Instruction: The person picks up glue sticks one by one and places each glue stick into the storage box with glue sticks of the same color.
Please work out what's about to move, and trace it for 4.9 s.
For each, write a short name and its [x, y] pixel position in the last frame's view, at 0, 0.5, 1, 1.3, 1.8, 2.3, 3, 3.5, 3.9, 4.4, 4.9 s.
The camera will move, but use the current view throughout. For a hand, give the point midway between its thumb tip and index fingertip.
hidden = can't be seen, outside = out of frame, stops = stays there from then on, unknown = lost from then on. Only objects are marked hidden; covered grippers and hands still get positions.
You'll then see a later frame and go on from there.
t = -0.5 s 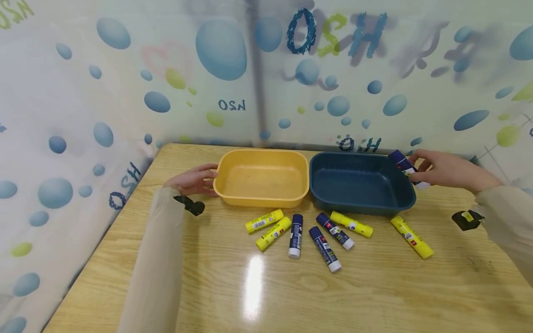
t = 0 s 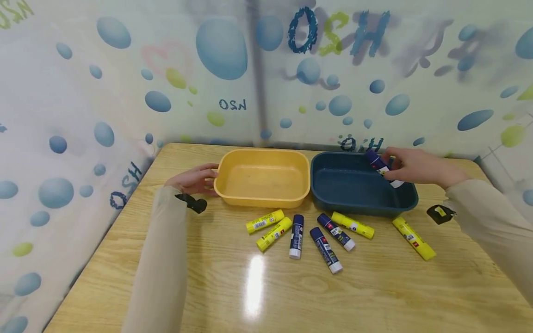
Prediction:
dark blue glue stick: [384, 168] [356, 163] [327, 158] [314, 158] [294, 165] [282, 170] [281, 179] stops
right hand: [378, 170] [351, 167] [323, 160] [311, 160] [289, 168] [278, 173] [275, 179] [276, 176] [276, 169] [278, 172] [291, 171]

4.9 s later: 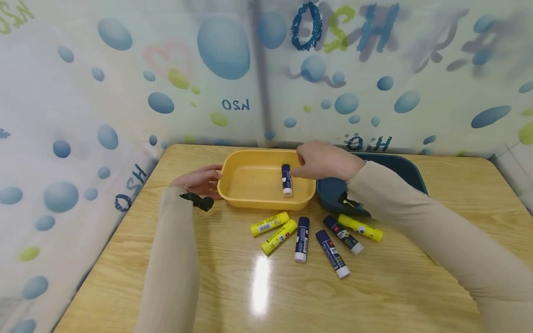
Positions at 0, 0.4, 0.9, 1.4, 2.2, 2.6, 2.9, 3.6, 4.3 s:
yellow glue stick: [425, 243] [425, 243] [425, 243] [425, 243] [425, 243] [425, 243] [424, 242] [422, 245] [412, 240]
right hand: [295, 173] [335, 185] [357, 199] [376, 213] [413, 237] [418, 240] [412, 238] [408, 239] [395, 237]

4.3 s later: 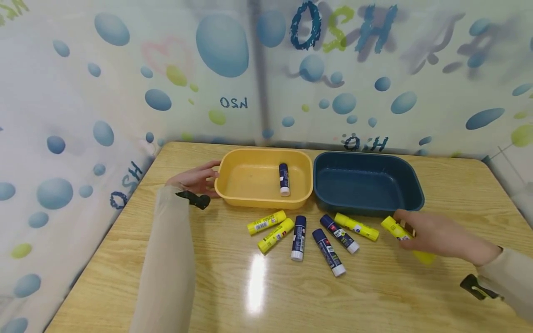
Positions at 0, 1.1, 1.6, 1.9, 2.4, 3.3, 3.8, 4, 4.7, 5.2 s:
yellow glue stick: [407, 240] [389, 190] [367, 188] [357, 192] [337, 193] [346, 197] [378, 191] stops
right hand: [391, 237] [376, 193] [358, 192] [349, 194] [332, 196] [326, 199] [337, 203] [342, 205] [358, 211] [361, 218]

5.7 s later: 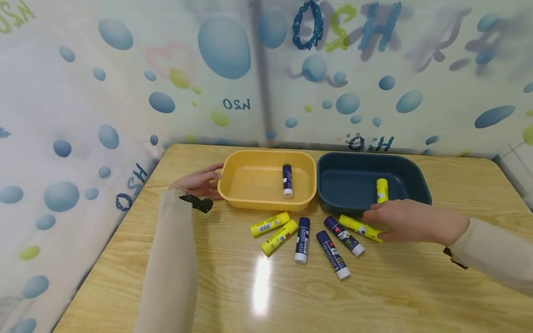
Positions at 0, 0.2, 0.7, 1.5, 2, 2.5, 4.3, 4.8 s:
yellow glue stick: [361, 228] [361, 228] [359, 227] [362, 234] [366, 232] [372, 212] [396, 181] [399, 188]
right hand: [366, 235] [366, 236] [362, 235] [357, 239] [361, 236] [367, 216] [391, 184] [393, 189]

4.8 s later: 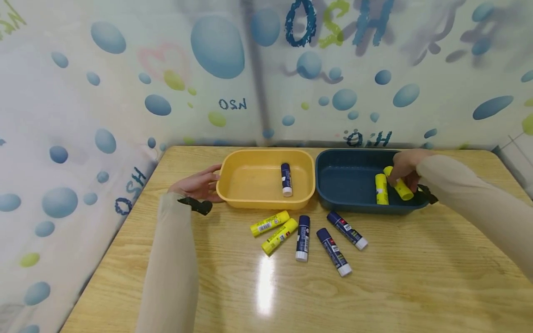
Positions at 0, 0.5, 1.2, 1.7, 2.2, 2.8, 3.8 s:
right hand: [392, 184] [390, 190] [379, 191] [377, 193] [372, 203] [354, 232] [343, 235]

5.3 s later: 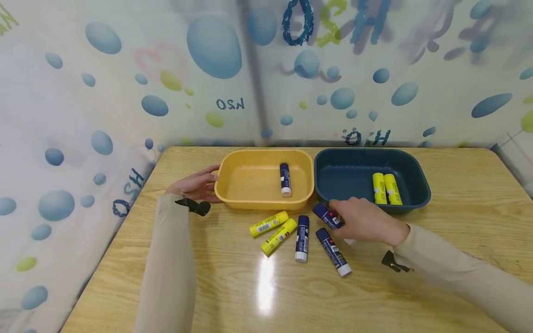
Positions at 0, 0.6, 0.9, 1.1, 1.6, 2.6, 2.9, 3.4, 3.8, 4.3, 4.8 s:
dark blue glue stick: [333, 222] [320, 206] [312, 195] [305, 189] [293, 174] [292, 179] [294, 181] [293, 184] [299, 182] stops
right hand: [328, 228] [316, 211] [306, 199] [299, 192] [288, 178] [285, 177] [286, 177] [284, 178] [284, 173] [284, 170] [278, 177]

